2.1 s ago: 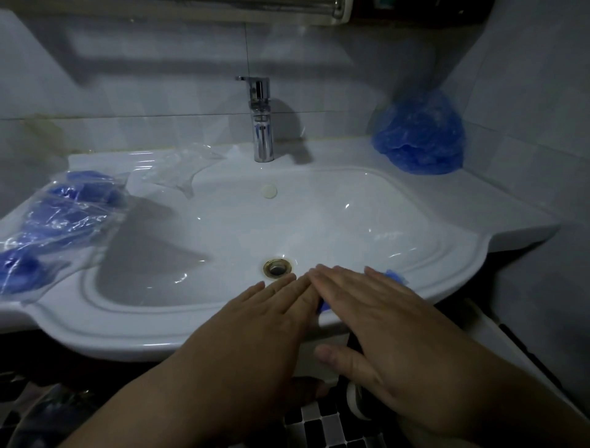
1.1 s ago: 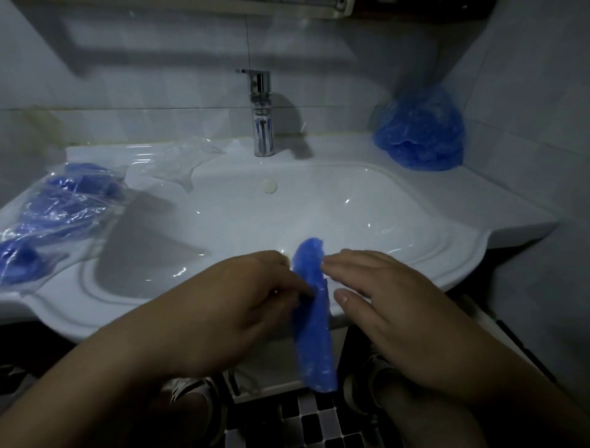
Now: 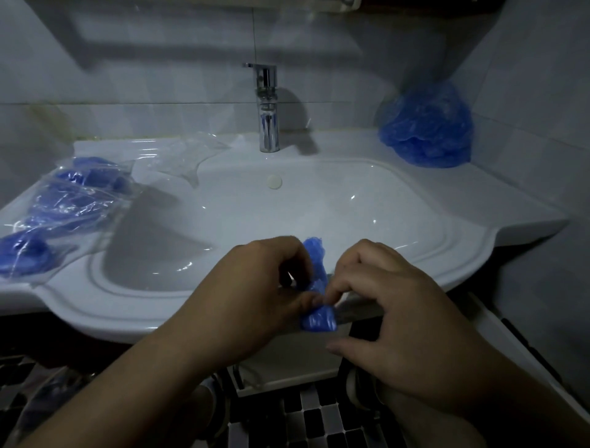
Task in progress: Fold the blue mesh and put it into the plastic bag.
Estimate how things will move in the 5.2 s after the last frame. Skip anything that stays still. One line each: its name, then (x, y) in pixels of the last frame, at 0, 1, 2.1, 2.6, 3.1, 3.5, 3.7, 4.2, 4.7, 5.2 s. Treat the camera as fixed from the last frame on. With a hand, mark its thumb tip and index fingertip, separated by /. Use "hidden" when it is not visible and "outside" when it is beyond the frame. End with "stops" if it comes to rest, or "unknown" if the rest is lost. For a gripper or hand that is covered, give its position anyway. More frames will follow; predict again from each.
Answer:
blue plastic mesh cover: (317, 294) (317, 284) (311, 287) (309, 287) (312, 289) (306, 295) (307, 293) (309, 289) (302, 293) (219, 239)
left hand: (324, 294)/(309, 282) (311, 286)/(315, 292) (327, 309)/(322, 300) (310, 274)/(303, 273) (325, 302)/(317, 298) (304, 280)/(291, 298) (302, 283)/(289, 283) (311, 268)/(285, 290) (288, 255)/(268, 240) (108, 228)/(35, 209)
right hand: (321, 350)/(330, 316) (317, 313)/(310, 285) (325, 309)/(323, 312) (315, 287)/(313, 287) (322, 302)/(322, 308) (302, 295)/(313, 295) (302, 310)/(306, 299) (308, 272)/(305, 267) (303, 289)/(301, 292) (224, 241)/(234, 240)

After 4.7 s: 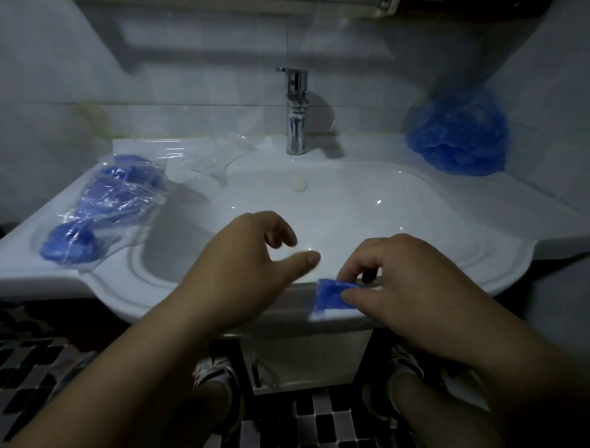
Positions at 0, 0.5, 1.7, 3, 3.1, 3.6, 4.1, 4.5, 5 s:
blue plastic mesh cover: (334, 296) (255, 238) (295, 245) hidden hidden hidden hidden hidden hidden
blue plastic mesh cover: (459, 128) (459, 128) (459, 128) (459, 128) (459, 128) (459, 128) (459, 128) (463, 124) (465, 111)
clear zip bag with blue bundles: (77, 243) hidden (281, 257) (131, 203) (133, 209) (102, 226) stops
left hand: (323, 257)/(301, 242) (147, 222)/(83, 202) (305, 292)/(309, 247) (141, 226)/(116, 183) (132, 230)/(110, 180) (187, 206)/(174, 126) (377, 189)/(370, 132) (374, 168)/(368, 119) (365, 156)/(365, 111)
right hand: (335, 292)/(333, 294) (259, 241)/(270, 240) (312, 244)/(299, 244) (261, 245)/(239, 213) (235, 244)/(216, 216) (284, 226)/(274, 200) (454, 178)/(460, 171) (437, 156)/(445, 156) (492, 127)/(483, 114)

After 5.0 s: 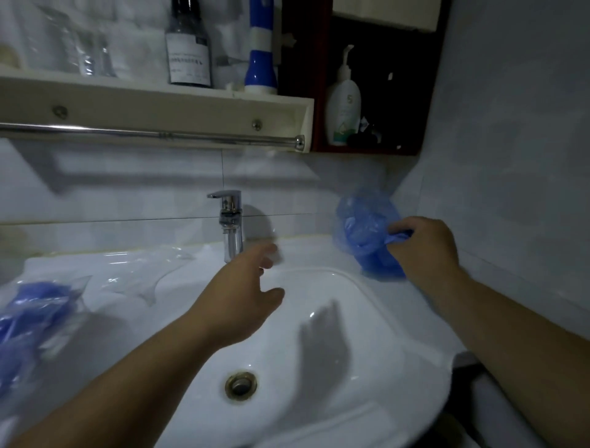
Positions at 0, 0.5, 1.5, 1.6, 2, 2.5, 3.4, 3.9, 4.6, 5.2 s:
blue plastic mesh cover: (371, 233) (288, 377) outside outside outside outside outside outside outside outside
left hand: (283, 285)/(280, 243) (204, 339)/(255, 362) outside outside (214, 419)/outside outside/(263, 413) outside/(278, 413) outside (200, 436)/(190, 380) outside/(281, 428)
right hand: (396, 244)/(386, 234) (315, 373)/(298, 355) outside/(314, 441) outside (332, 382)/outside (320, 390)/(342, 428) outside/(271, 398) outside (315, 401)/(305, 399) (316, 418)/(293, 379)

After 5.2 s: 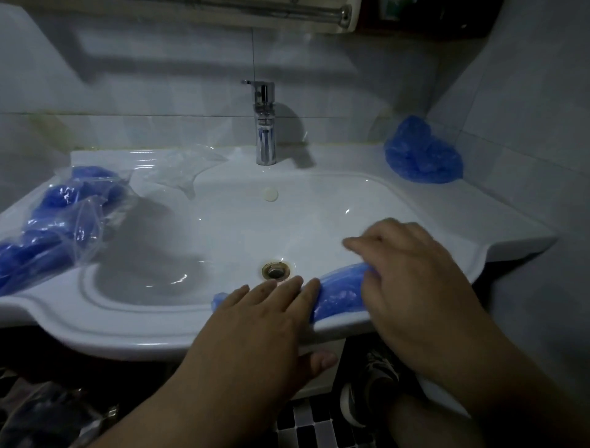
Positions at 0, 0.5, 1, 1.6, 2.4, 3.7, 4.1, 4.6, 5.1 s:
blue plastic mesh cover: (323, 296) (303, 305) (330, 299) (323, 297) (337, 298) (317, 295) (299, 321) (303, 313) (303, 316)
left hand: (342, 348)/(324, 285) (318, 342)/(293, 282) (311, 355)/(310, 329) (290, 283)/(281, 290) (326, 326)/(319, 274) (329, 341)/(320, 306) (300, 306)/(326, 290) (307, 297)/(300, 320) (312, 324)/(313, 309)
right hand: (361, 270)/(338, 245) (318, 335)/(315, 265) (350, 334)/(334, 274) (357, 275)/(347, 274) (345, 280)/(334, 286) (334, 305)/(321, 297) (333, 309)/(308, 276) (308, 353)/(305, 359) (311, 383)/(316, 350)

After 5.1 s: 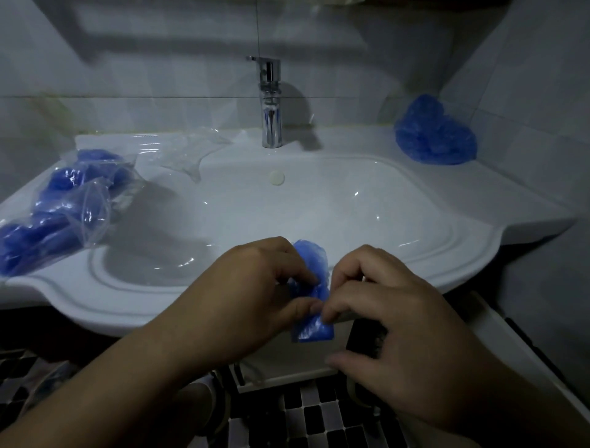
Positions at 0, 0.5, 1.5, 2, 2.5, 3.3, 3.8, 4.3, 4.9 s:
blue plastic mesh cover: (313, 296) (313, 276) (314, 279) (310, 274) (308, 277) (310, 282) (313, 285) (309, 287) (291, 262)
left hand: (322, 303)/(322, 290) (317, 278)/(313, 299) (308, 284)/(313, 275) (320, 297)/(316, 304) (305, 283)/(310, 289) (307, 279)/(307, 272) (322, 286)/(302, 290) (310, 263)/(294, 261) (299, 263)/(288, 267)
right hand: (322, 361)/(326, 329) (323, 295)/(331, 311) (318, 295)/(321, 289) (322, 298)/(316, 303) (313, 290)/(312, 295) (314, 281)/(322, 285) (324, 285)/(324, 298) (307, 269)/(298, 272) (298, 248)/(292, 255)

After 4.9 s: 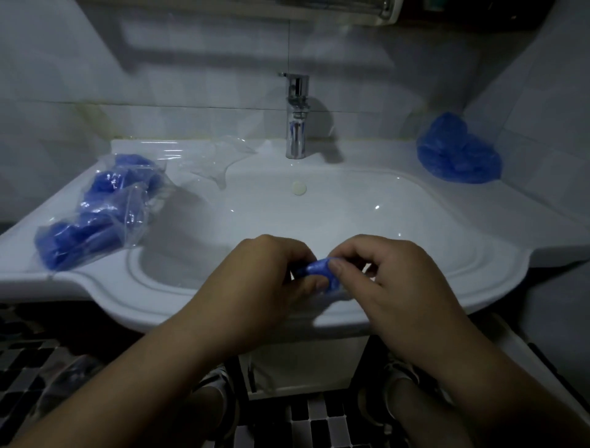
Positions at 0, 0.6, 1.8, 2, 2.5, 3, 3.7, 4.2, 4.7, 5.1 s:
blue plastic mesh cover: (322, 273) (270, 233) (311, 181) (306, 216) (288, 215) (290, 209) (286, 242) (296, 237) (296, 226) (295, 227)
clear zip bag with blue bundles: (94, 229) (94, 229) (273, 246) (278, 250) (276, 256) (269, 244) (276, 244) (288, 236) (295, 234) (296, 239)
left hand: (329, 275)/(318, 278) (239, 237)/(231, 203) (280, 222)/(299, 210) (293, 247)/(311, 207) (305, 222)/(322, 195) (282, 167)/(307, 181) (310, 212)/(301, 178) (306, 218)/(295, 193) (273, 186)/(278, 179) (290, 189)/(298, 191)
right hand: (329, 261)/(323, 267) (278, 226)/(273, 231) (313, 186)/(311, 168) (304, 216)/(289, 207) (292, 214)/(282, 208) (279, 231)/(271, 186) (286, 225)/(284, 230) (319, 206)/(329, 202) (315, 207)/(325, 183) (301, 196)/(302, 185)

